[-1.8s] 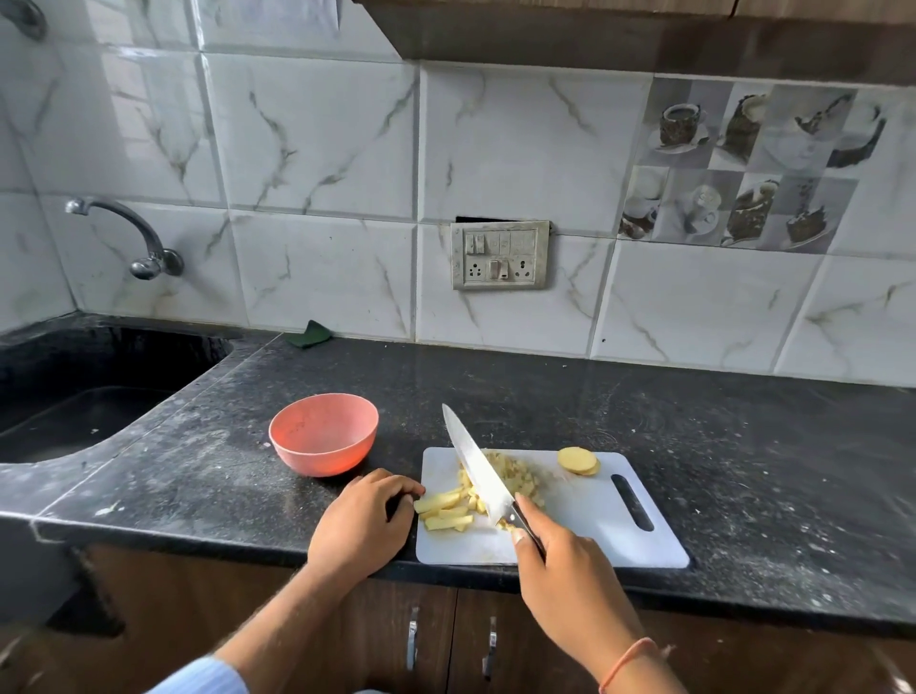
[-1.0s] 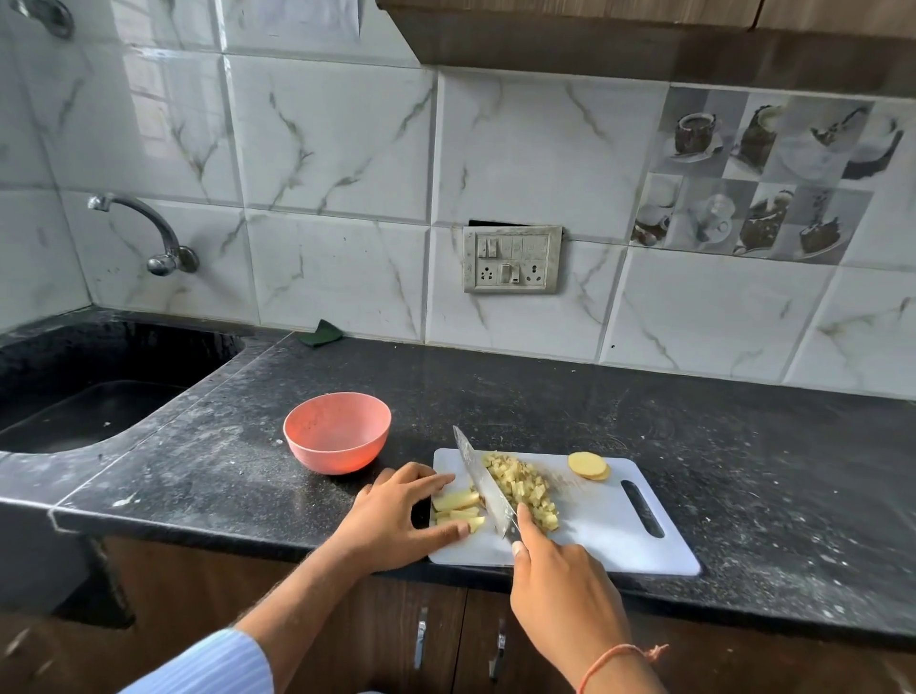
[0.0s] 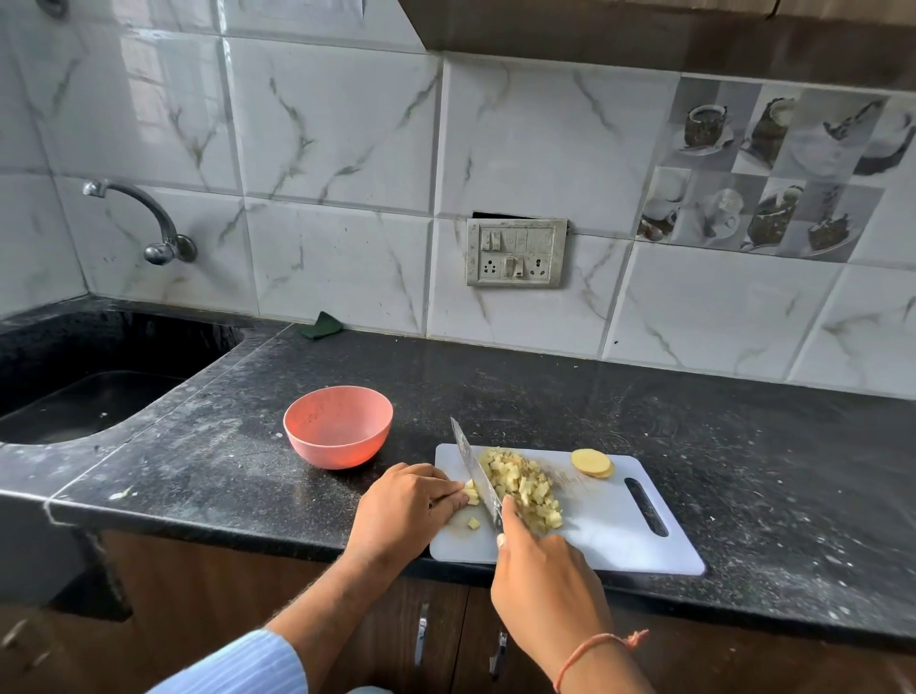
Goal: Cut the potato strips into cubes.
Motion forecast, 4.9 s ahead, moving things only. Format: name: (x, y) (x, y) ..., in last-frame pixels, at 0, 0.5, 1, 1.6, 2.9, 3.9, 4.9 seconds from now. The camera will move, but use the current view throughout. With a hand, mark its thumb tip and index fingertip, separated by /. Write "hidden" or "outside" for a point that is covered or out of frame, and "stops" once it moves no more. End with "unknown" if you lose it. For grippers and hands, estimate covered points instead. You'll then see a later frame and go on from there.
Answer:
right hand: (505, 532)/(509, 478) (514, 536)/(521, 481) (495, 525)/(501, 474) (506, 530)/(517, 473) (496, 513)/(504, 463) (498, 516)/(503, 464) (497, 528)/(500, 473)

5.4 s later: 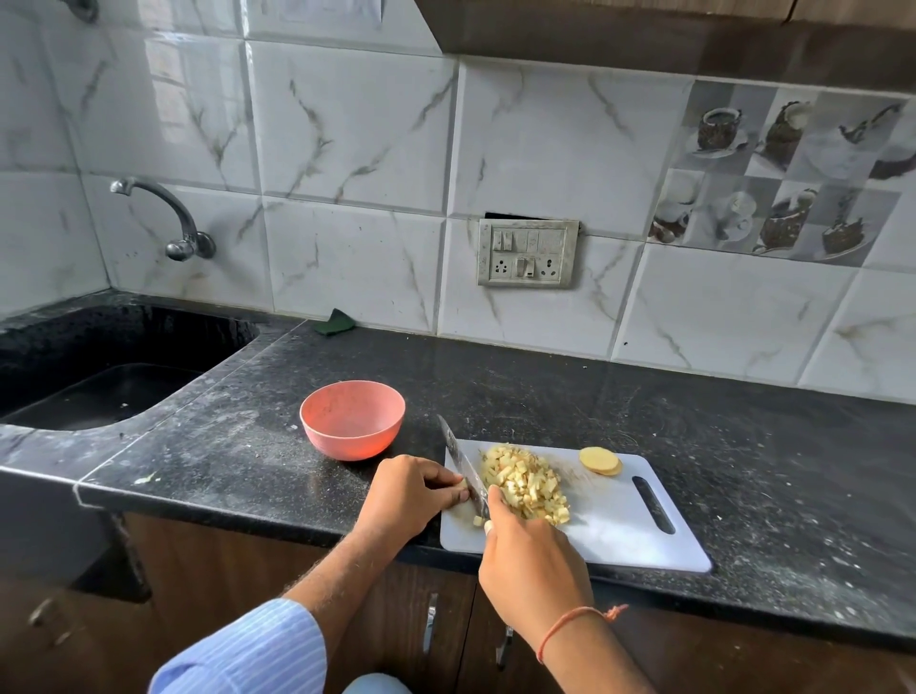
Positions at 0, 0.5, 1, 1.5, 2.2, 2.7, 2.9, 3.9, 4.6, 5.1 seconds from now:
kitchen knife with black handle: (468, 472) (484, 476) (483, 464) (471, 476) (477, 466) (467, 474) (459, 480) (528, 433) (550, 424) (606, 422)
left hand: (468, 494)/(460, 480) (468, 497)/(460, 477) (471, 497)/(458, 485) (460, 494)/(459, 480) (455, 494)/(455, 483) (455, 494)/(454, 483) (452, 494)/(453, 485) (458, 491)/(465, 468) (476, 518)/(460, 456) (450, 475)/(455, 447)
right hand: (493, 518)/(495, 465) (511, 524)/(512, 473) (507, 506)/(511, 460) (495, 518)/(498, 468) (501, 511)/(504, 464) (492, 513)/(496, 464) (483, 531)/(488, 471) (564, 486)/(556, 458) (583, 485)/(580, 455) (641, 483)/(632, 455)

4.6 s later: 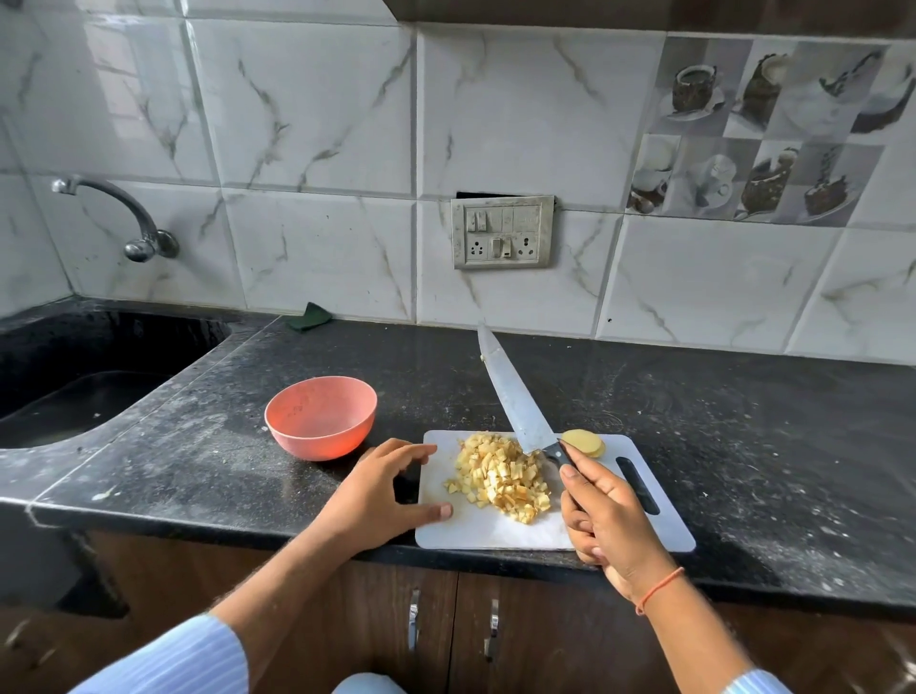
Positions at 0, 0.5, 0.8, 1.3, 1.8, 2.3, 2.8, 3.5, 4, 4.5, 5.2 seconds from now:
kitchen knife with black handle: (525, 411) (582, 405) (629, 407) (635, 401) (640, 399) (634, 398) (529, 443) (467, 488) (481, 487) (481, 483) (471, 475)
round potato slice: (580, 441) (580, 441) (580, 441) (580, 441) (581, 439) (494, 419) (433, 415) (435, 419) (446, 476) (442, 478) (436, 477)
left hand: (451, 513)/(435, 448) (424, 469)/(429, 440) (437, 484)/(432, 447) (538, 431)/(543, 393) (581, 453)/(582, 421) (502, 432)/(492, 414) (439, 423)/(435, 423) (440, 424)/(435, 436) (466, 489)/(433, 454) (446, 497)/(441, 460) (449, 496)/(434, 463)
right hand: (560, 472)/(558, 440) (620, 466)/(610, 438) (656, 464)/(639, 453) (669, 461)/(650, 450) (673, 458)/(651, 443) (664, 461)/(645, 449) (561, 486)/(542, 479) (493, 521)/(497, 460) (504, 518)/(503, 464) (510, 508)/(513, 461) (500, 508)/(508, 459)

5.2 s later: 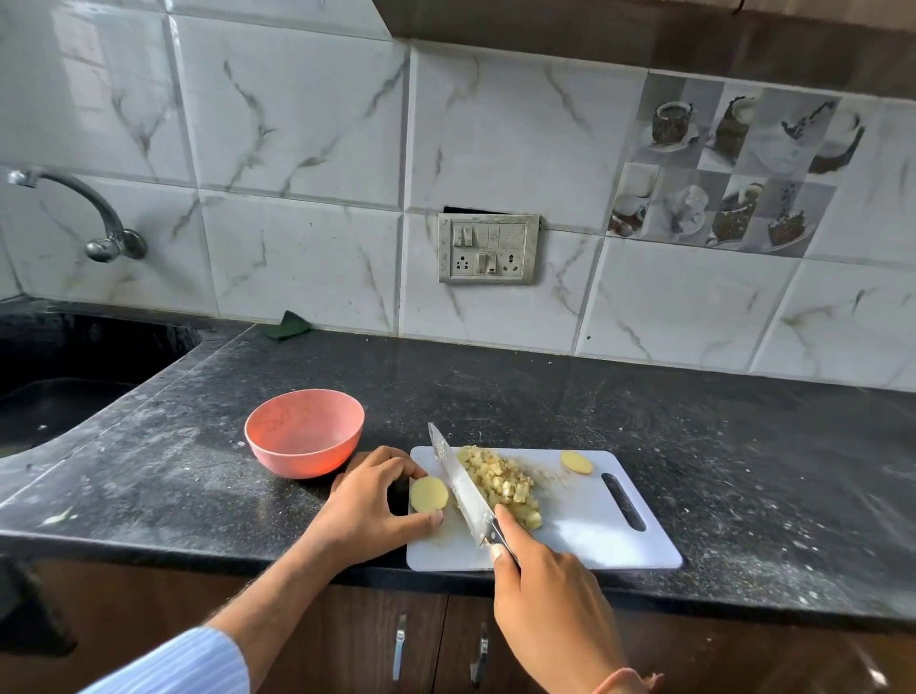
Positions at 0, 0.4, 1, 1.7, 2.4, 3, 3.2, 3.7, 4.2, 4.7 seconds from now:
kitchen knife with black handle: (468, 494) (467, 496) (449, 487) (451, 493) (447, 497) (431, 485) (440, 499) (440, 493) (441, 502) (443, 486)
left hand: (442, 515)/(425, 481) (447, 525)/(428, 484) (442, 526)/(428, 489) (443, 528)/(422, 491) (442, 530)/(420, 491) (440, 527)/(418, 491) (440, 526)/(418, 492) (435, 526)/(416, 497) stops
right hand: (499, 528)/(505, 478) (501, 528)/(507, 478) (477, 529)/(484, 477) (484, 529)/(493, 473) (480, 538)/(484, 481) (466, 530)/(462, 472) (473, 544)/(476, 482) (475, 532)/(477, 477) (472, 543)/(475, 485) (481, 526)/(483, 473)

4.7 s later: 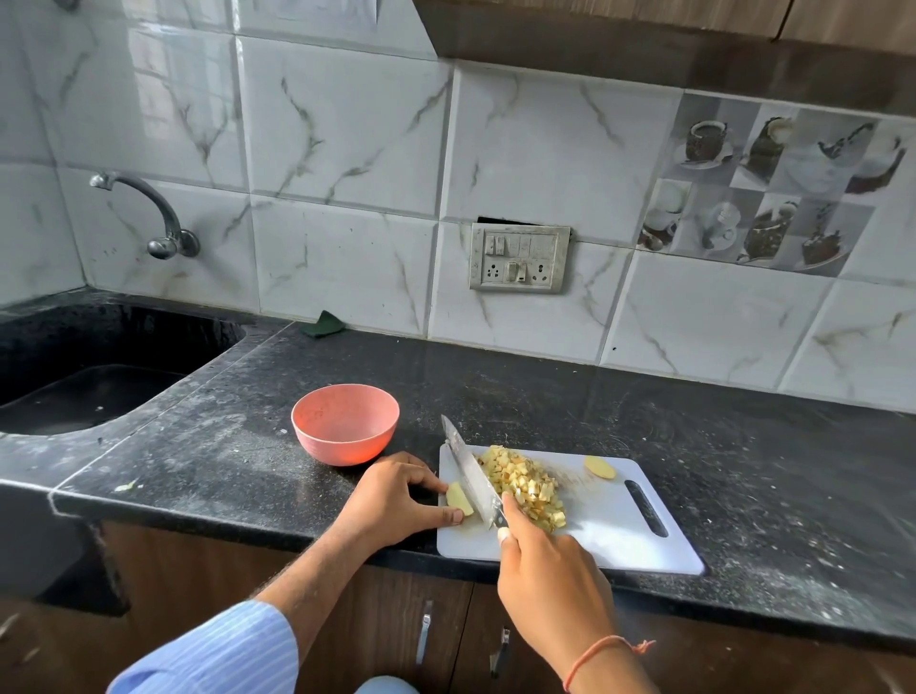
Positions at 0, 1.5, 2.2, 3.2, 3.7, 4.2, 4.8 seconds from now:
kitchen knife with black handle: (475, 478) (451, 476) (464, 496) (468, 480) (480, 433) (474, 442) (515, 422)
round potato slice: (459, 498) (452, 499) (454, 507) (462, 506) (494, 421) (482, 437) (470, 454)
left hand: (464, 517)/(445, 492) (459, 516)/(445, 495) (456, 514)/(447, 498) (452, 502)/(446, 502) (429, 403)/(461, 400) (435, 431)/(479, 420) (474, 448)/(468, 442)
right hand: (511, 516)/(513, 468) (486, 524)/(482, 470) (497, 532)/(498, 478) (502, 516)/(505, 469) (528, 482)/(513, 474) (515, 484)/(500, 485) (546, 463)/(529, 470)

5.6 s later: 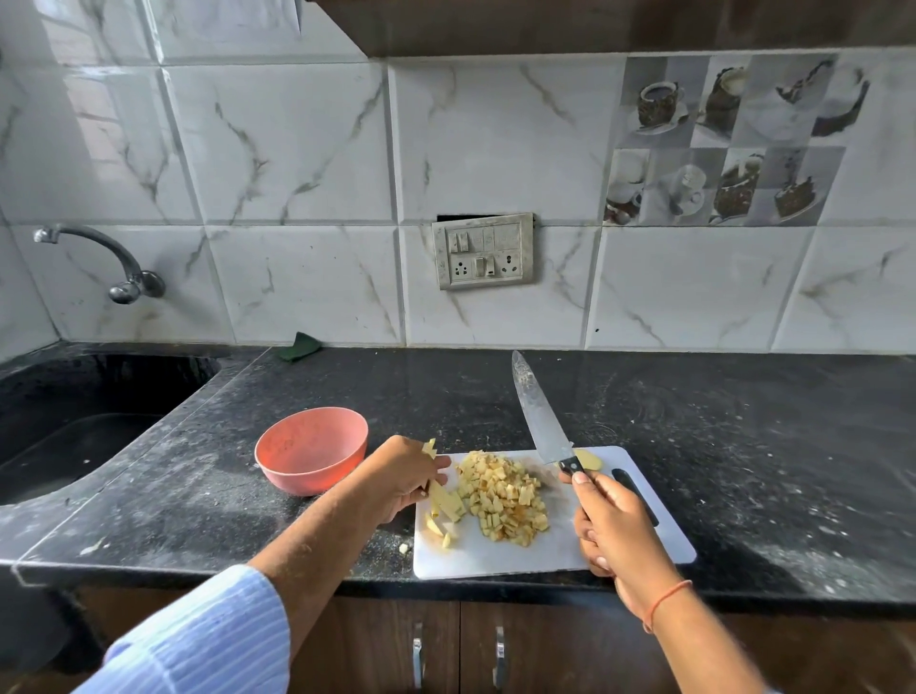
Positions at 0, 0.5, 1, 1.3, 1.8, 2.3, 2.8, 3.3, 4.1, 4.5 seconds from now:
left hand: (436, 472)/(438, 459) (421, 483)/(457, 494) (410, 534)/(417, 497) (409, 551)/(411, 536) (449, 455)/(466, 449) (402, 483)/(397, 477) (404, 486)/(398, 485) (398, 480)/(392, 478) (462, 433)/(466, 429) (405, 457)/(396, 456)

